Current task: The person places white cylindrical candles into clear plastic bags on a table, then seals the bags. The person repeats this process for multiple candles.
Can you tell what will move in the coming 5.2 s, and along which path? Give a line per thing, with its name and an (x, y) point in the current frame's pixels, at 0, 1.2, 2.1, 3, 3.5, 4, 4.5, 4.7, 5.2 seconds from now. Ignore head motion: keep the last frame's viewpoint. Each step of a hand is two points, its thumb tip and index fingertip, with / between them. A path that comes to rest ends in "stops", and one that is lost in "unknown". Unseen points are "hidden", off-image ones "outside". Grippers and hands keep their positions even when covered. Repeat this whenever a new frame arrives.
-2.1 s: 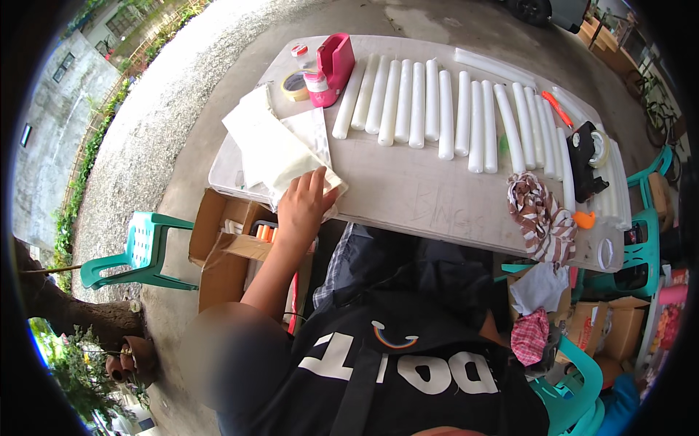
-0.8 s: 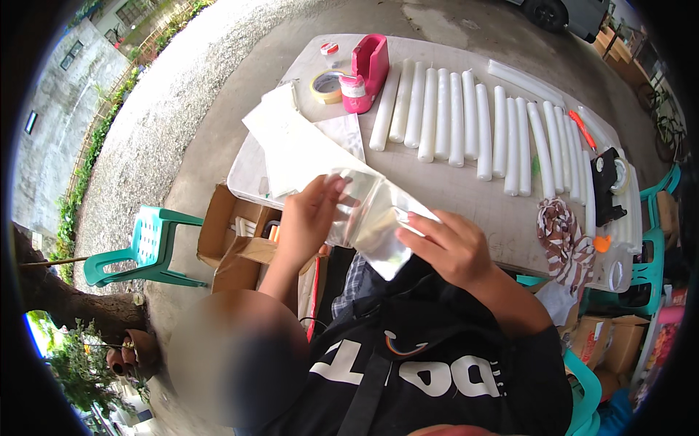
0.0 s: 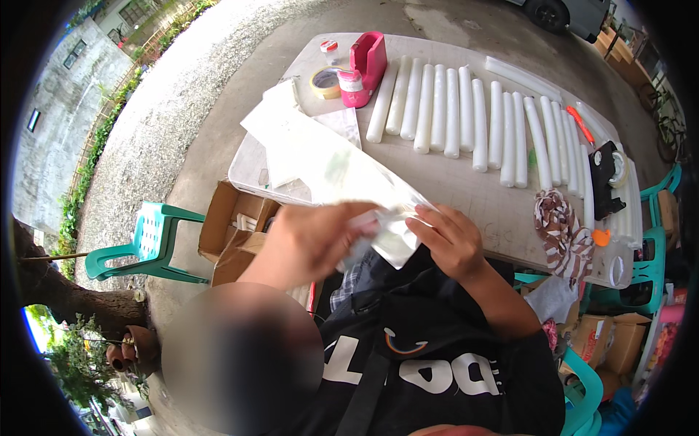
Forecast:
stack of clear plastic bags: (344, 178) (330, 153) (322, 151) (330, 156) (321, 159) (354, 157) stops
single clear plastic bag: hidden hidden hidden (350, 162) (441, 167) (466, 189) (463, 190) (468, 193) (495, 208)
left hand: (359, 224)/(368, 213) (279, 109)/(274, 104) (301, 159)/(286, 139) (278, 141)/(270, 132) (268, 131)/(257, 121) outside outside outside outside
right hand: (424, 227)/(411, 220) (406, 154)/(401, 136) (367, 203)/(364, 184) (376, 202)/(373, 199) (495, 189)/(489, 171) (527, 223)/(532, 208) (527, 225)/(532, 210) (531, 225)/(539, 210) (557, 250)/(569, 236)

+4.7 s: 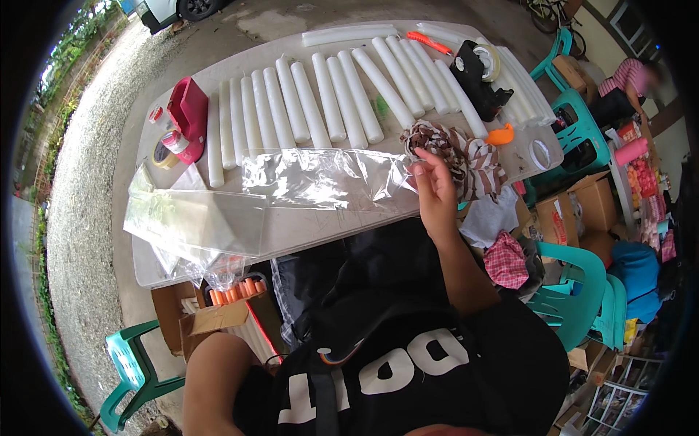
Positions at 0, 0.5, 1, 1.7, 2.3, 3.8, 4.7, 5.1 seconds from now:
single clear plastic bag: (330, 179) (356, 181) (407, 289) (396, 239) (439, 199) (326, 269) (317, 266) (320, 266)
white candle: (384, 86) (384, 86) (384, 86) (384, 86) (384, 86) (381, 81) (415, 96) (430, 180)
right hand: (412, 171)/(413, 151) (449, 182)/(456, 160) (457, 303)/(459, 274) (436, 202)/(433, 171) (508, 154)/(510, 141) (396, 120)/(403, 99) (541, 93)/(524, 76) (555, 131)/(533, 95)

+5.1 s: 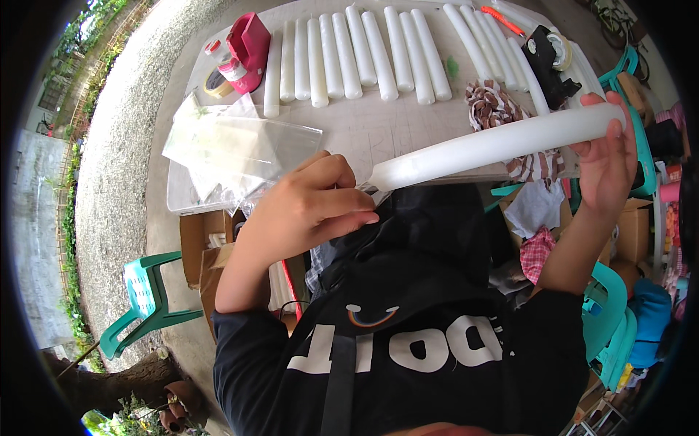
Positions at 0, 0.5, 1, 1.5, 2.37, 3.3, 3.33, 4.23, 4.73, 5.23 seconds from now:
single clear plastic bag: (369, 207) (379, 228) (388, 207) (373, 198) (356, 220) (384, 237) (384, 234) (370, 223) (367, 219) (387, 193)
white candle: (497, 143) (482, 135) (399, 188) (371, 195) (356, 216) (386, 231) (386, 229) (353, 236) (351, 228) (378, 189)
white candle: (431, 54) (431, 54) (431, 54) (431, 54) (483, 54) (505, 152) (506, 150) (384, 213) (371, 229) (396, 202)
left hand: (365, 225)/(369, 208) (388, 221)/(393, 206) (389, 195)/(390, 182) (361, 213)/(369, 201) (346, 249)/(343, 228) (374, 251)/(389, 237) (373, 251)/(388, 236) (357, 226)/(374, 215) (366, 218)/(365, 175) (357, 242)/(354, 224)
right hand: (620, 128)/(602, 88) (539, 85)/(528, 51) (415, 153)/(439, 129) (434, 102)/(434, 75) (522, 80)/(522, 76) (631, 105)/(603, 60) (631, 107)/(603, 61) (399, 205)/(395, 189) (378, 218)/(365, 181) (409, 148)/(405, 124)

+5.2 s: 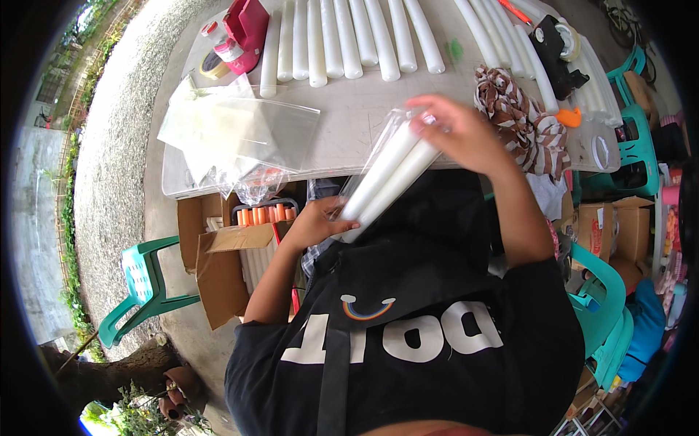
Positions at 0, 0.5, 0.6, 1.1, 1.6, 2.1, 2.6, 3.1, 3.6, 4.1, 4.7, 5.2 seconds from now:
single clear plastic bag: (388, 177) (410, 173) (413, 165) (438, 129) (406, 145) (402, 151) (400, 151) stops
white candle: (379, 172) (405, 165) (410, 154) (437, 117) (407, 133) (402, 138) (401, 137) (396, 134) stops
white candle: (396, 185) (420, 183) (424, 174) (450, 132) (412, 149) (405, 150) (403, 148) (402, 146) stops
left hand: (356, 226)/(353, 208) (372, 223)/(378, 202) (372, 219)/(378, 196) (358, 179)/(366, 144) (361, 164)/(369, 135) (370, 175)/(380, 163) (375, 178)/(383, 165) (384, 177)/(396, 167) (386, 176)/(394, 166) (387, 176)/(396, 162) (387, 178)/(397, 164) (389, 172)/(400, 161)
right hand: (411, 129)/(408, 105) (503, 106)/(504, 95) (502, 107)/(503, 99) (497, 108)/(502, 65) (504, 150)/(497, 129) (502, 168)/(505, 160) (512, 158)/(509, 157) (492, 163)/(508, 143) (485, 175)/(505, 136) (490, 167)/(509, 127) (479, 175)/(489, 145) (491, 184)/(516, 157)

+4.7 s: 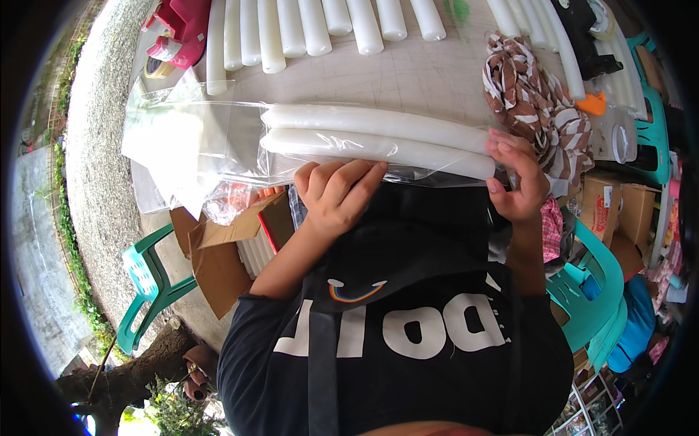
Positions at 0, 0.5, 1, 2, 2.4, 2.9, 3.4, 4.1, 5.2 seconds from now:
single clear plastic bag: (377, 142) (381, 139) (379, 136) (385, 131) (381, 131) (384, 133) (385, 133) (386, 124) (410, 127)
white candle: (376, 121) (381, 118) (378, 116) (382, 111) (380, 110) (382, 112) (382, 113) (384, 109) (411, 115)
white candle: (378, 147) (382, 143) (380, 140) (383, 136) (382, 135) (385, 136) (386, 139) (388, 135) (419, 140)
left hand: (372, 174)/(383, 162) (374, 166)/(386, 158) (388, 168)/(397, 154) (389, 166)/(409, 154) (334, 168)/(346, 155) (286, 170)/(286, 163) (273, 167)/(250, 166) (360, 155)/(339, 134) (384, 142)/(369, 141)
right hand: (484, 173)/(500, 142) (497, 180)/(529, 151) (481, 178)/(516, 129) (471, 165)/(482, 157) (475, 161)/(472, 157) (483, 164)/(483, 160) (496, 153)/(500, 145) (505, 134)/(504, 126) (545, 138)/(555, 135)

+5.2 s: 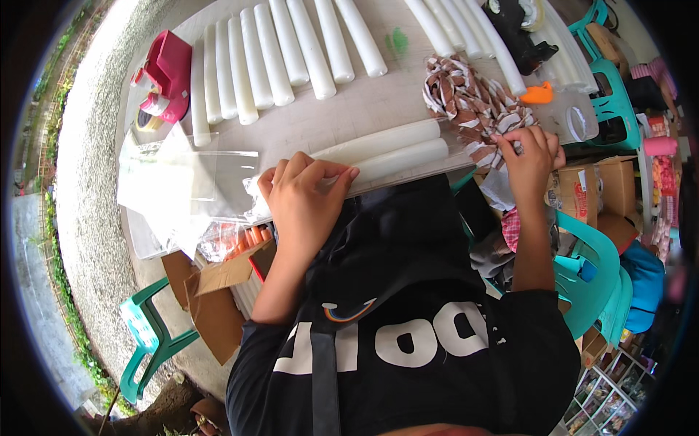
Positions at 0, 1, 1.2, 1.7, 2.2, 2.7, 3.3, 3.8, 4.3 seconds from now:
single clear plastic bag: (369, 156) (370, 156) (368, 154) (366, 153) (367, 155) (368, 152) (371, 147) (362, 142) (360, 146)
white candle: (369, 145) (369, 144) (366, 144) (364, 141) (365, 143) (367, 140) (369, 136) (360, 131) (358, 136)
white candle: (379, 166) (379, 166) (377, 164) (374, 162) (375, 164) (376, 162) (378, 157) (371, 152) (370, 156)
left hand: (349, 173)/(336, 174) (349, 170)/(335, 172) (345, 170)/(333, 171) (347, 166)/(333, 167) (348, 167)/(334, 168) (349, 167)/(335, 167) (352, 161)/(339, 163) (345, 159)/(333, 161) (344, 164)/(332, 165)
right hand: (500, 140)/(509, 134) (445, 225)/(439, 224) (463, 226)/(453, 230) (544, 27)/(539, 22) (549, 50)/(554, 42) (555, 59)/(563, 45) (546, 28)/(540, 33) (546, 55)/(549, 63) (528, 63)/(528, 70)

